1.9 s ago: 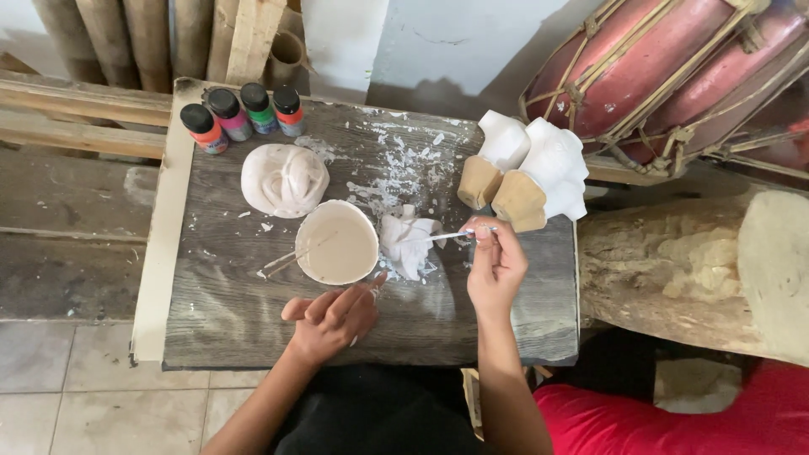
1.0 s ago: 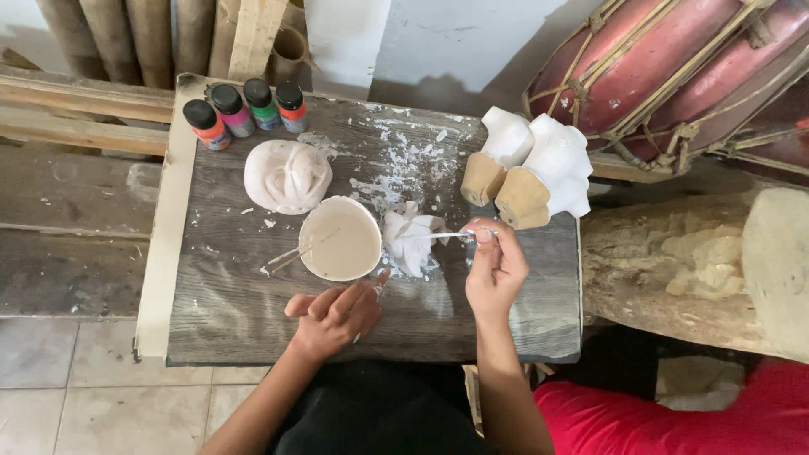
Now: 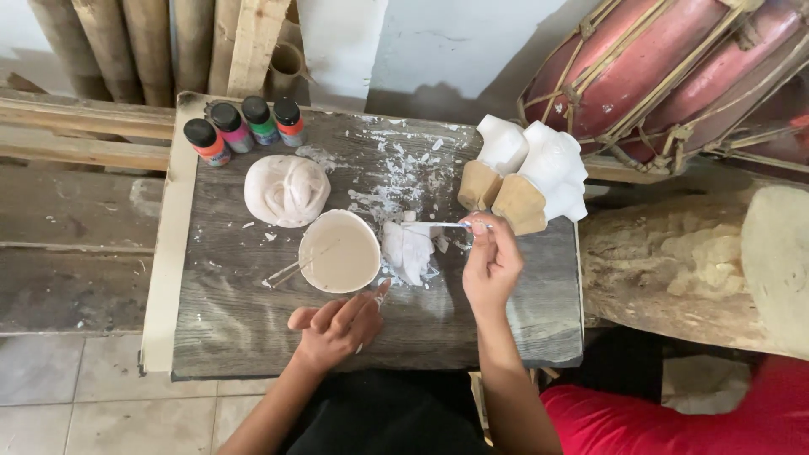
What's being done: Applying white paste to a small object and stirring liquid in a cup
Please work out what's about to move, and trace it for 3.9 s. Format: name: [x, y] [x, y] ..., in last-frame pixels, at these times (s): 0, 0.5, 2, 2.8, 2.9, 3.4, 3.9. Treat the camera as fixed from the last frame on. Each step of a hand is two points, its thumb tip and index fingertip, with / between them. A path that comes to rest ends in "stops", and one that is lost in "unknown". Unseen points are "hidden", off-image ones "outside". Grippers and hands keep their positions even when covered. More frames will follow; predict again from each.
thin paintbrush with blue handle: [442, 225] [444, 218] [452, 204] [479, 246] [477, 242] [468, 257] [479, 249]
right hand: [484, 221]/[469, 221] [490, 213]/[476, 211] [492, 204]/[479, 203] [515, 248]/[501, 246] stops

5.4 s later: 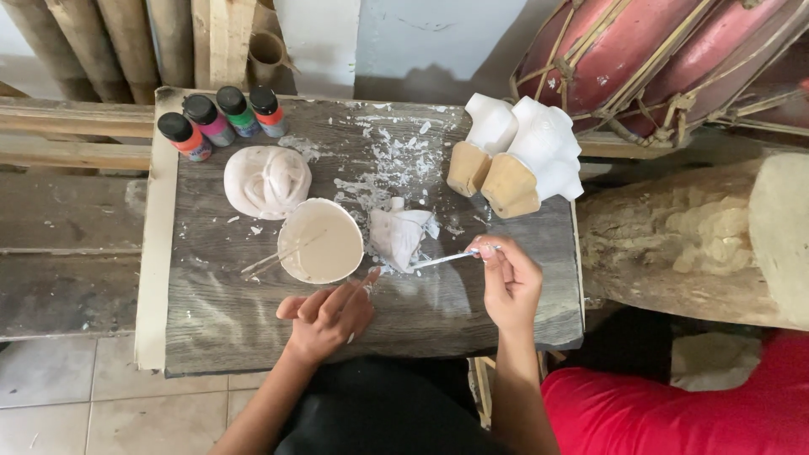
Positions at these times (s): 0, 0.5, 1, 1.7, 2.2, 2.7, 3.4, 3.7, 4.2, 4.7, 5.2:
thin paintbrush with blue handle: [450, 258] [449, 255] [451, 243] [444, 261] [443, 232] [442, 242] [446, 231] [452, 230] [450, 236] [443, 256] [438, 266]
right hand: [486, 243]/[472, 247] [488, 244]/[474, 247] [491, 232]/[477, 233] [480, 246]/[466, 249] [484, 227]/[468, 227] [479, 234]/[465, 236] [486, 222]/[472, 223] [495, 223]/[480, 223] [490, 230]/[474, 231] [478, 247]/[464, 250] [471, 257]/[457, 261]

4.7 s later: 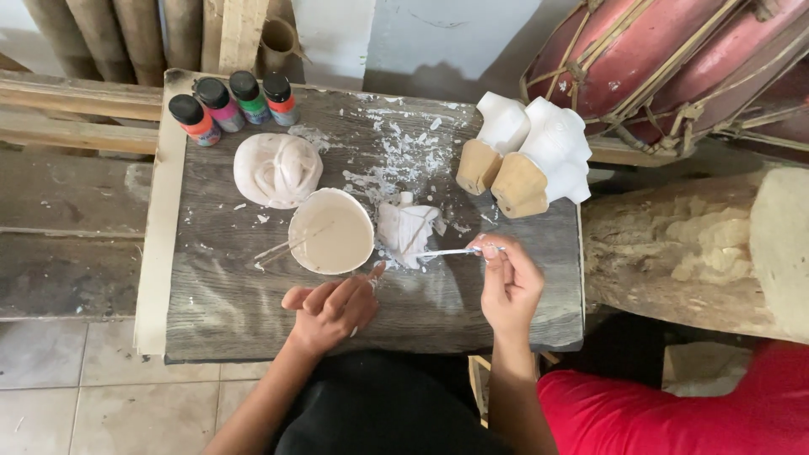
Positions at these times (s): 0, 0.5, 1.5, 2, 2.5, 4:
thin paintbrush with blue handle: [455, 252] [451, 262] [451, 269] [469, 254] [459, 217] [418, 207]
left hand: [367, 294]/[367, 287] [365, 293]/[368, 290] [367, 295]/[369, 290] [372, 304]/[371, 298] [373, 301]/[369, 309] [369, 295]/[372, 297]
right hand: [491, 245]/[476, 247] [484, 253]/[469, 257] [484, 263]/[470, 267] [512, 257]/[498, 252] [503, 233]/[492, 226] [474, 207]/[463, 200]

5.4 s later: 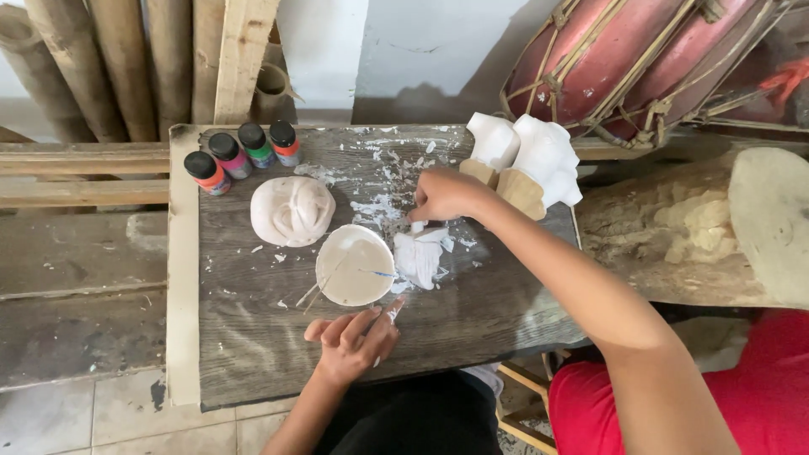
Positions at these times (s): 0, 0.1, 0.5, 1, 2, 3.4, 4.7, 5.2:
small white paste-coated figurine: [420, 254] [421, 257] [424, 233] [430, 235] [447, 252] [432, 245] stops
white paper cup of paste: [355, 265] [355, 265] [355, 265] [355, 265] [355, 265] [355, 265] [352, 273] [364, 291]
left hand: [389, 318]/[396, 315] [389, 318]/[396, 316] [391, 319]/[395, 317] [392, 319]/[399, 313] [384, 317]/[397, 308] [389, 320]/[392, 319] [371, 308]/[357, 305] [391, 321]/[390, 329]
right hand: [408, 221]/[435, 218] [413, 222]/[439, 225] [431, 227]/[438, 214] [454, 245]/[455, 229] [469, 284]/[477, 271] [483, 296]/[478, 285] [391, 284]/[394, 273] [387, 284]/[395, 279]

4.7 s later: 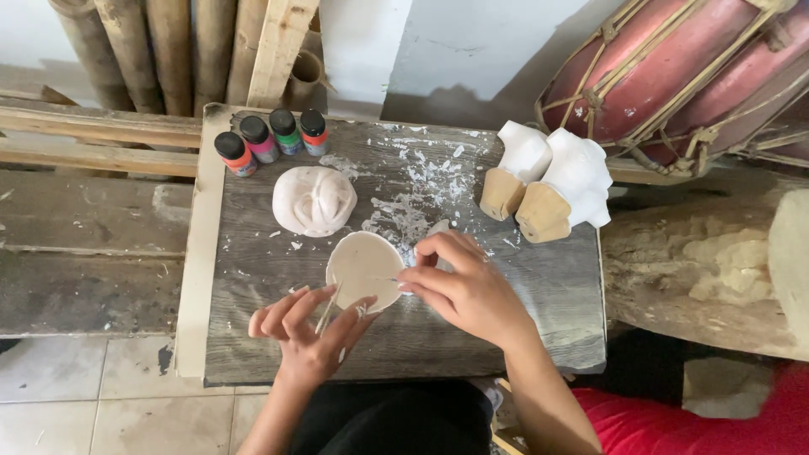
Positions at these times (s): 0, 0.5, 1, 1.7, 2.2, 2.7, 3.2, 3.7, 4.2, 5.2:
thin paintbrush with blue handle: [389, 279] hidden hidden [491, 272] [492, 246] [500, 259] [493, 252] [492, 255] [499, 264] [499, 254]
white paper cup of paste: [364, 272] [374, 291] [385, 290] [382, 280] [374, 272] [373, 275] [371, 280] stops
left hand: [379, 310]/[365, 305] [398, 324]/[396, 333] [409, 327]/[401, 338] [397, 311]/[390, 319] [392, 302]/[389, 309] [395, 306]/[391, 305] [393, 310]/[382, 313] [389, 310]/[364, 336] [390, 311]/[367, 337] [387, 312]/[368, 342]
right hand: [402, 288]/[407, 277] [399, 287]/[407, 284] [419, 305]/[422, 299] [565, 274]/[551, 275] [549, 254]/[533, 251] [551, 267]/[535, 266] [541, 261]/[525, 258] [542, 264]/[526, 263] [553, 272]/[536, 270] [551, 265]/[535, 265]

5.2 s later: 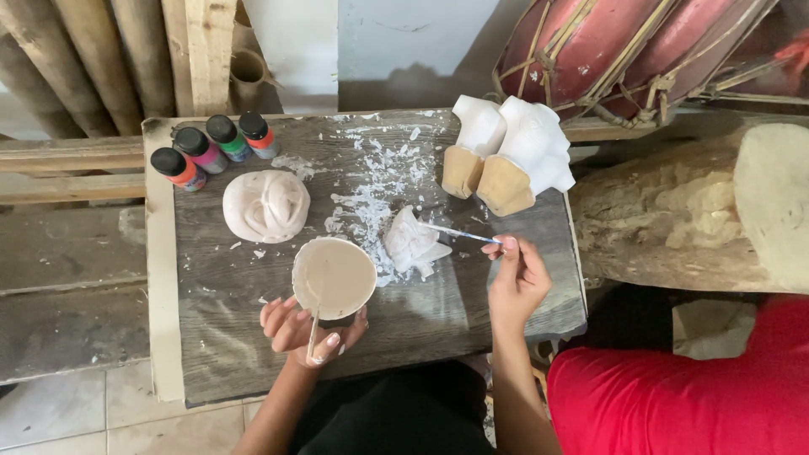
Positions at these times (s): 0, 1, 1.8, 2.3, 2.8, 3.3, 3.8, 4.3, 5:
thin paintbrush with blue handle: [463, 234] [475, 239] [474, 259] [480, 265] [482, 264] [481, 266] [467, 262] [462, 259] [452, 254]
right hand: [513, 238]/[498, 239] [529, 246]/[512, 248] [524, 256]/[508, 259] [536, 268]/[520, 270] [535, 270]/[518, 272] [536, 271]/[519, 273] [515, 260]/[499, 262] [504, 258]/[489, 262] [486, 245]/[473, 249]

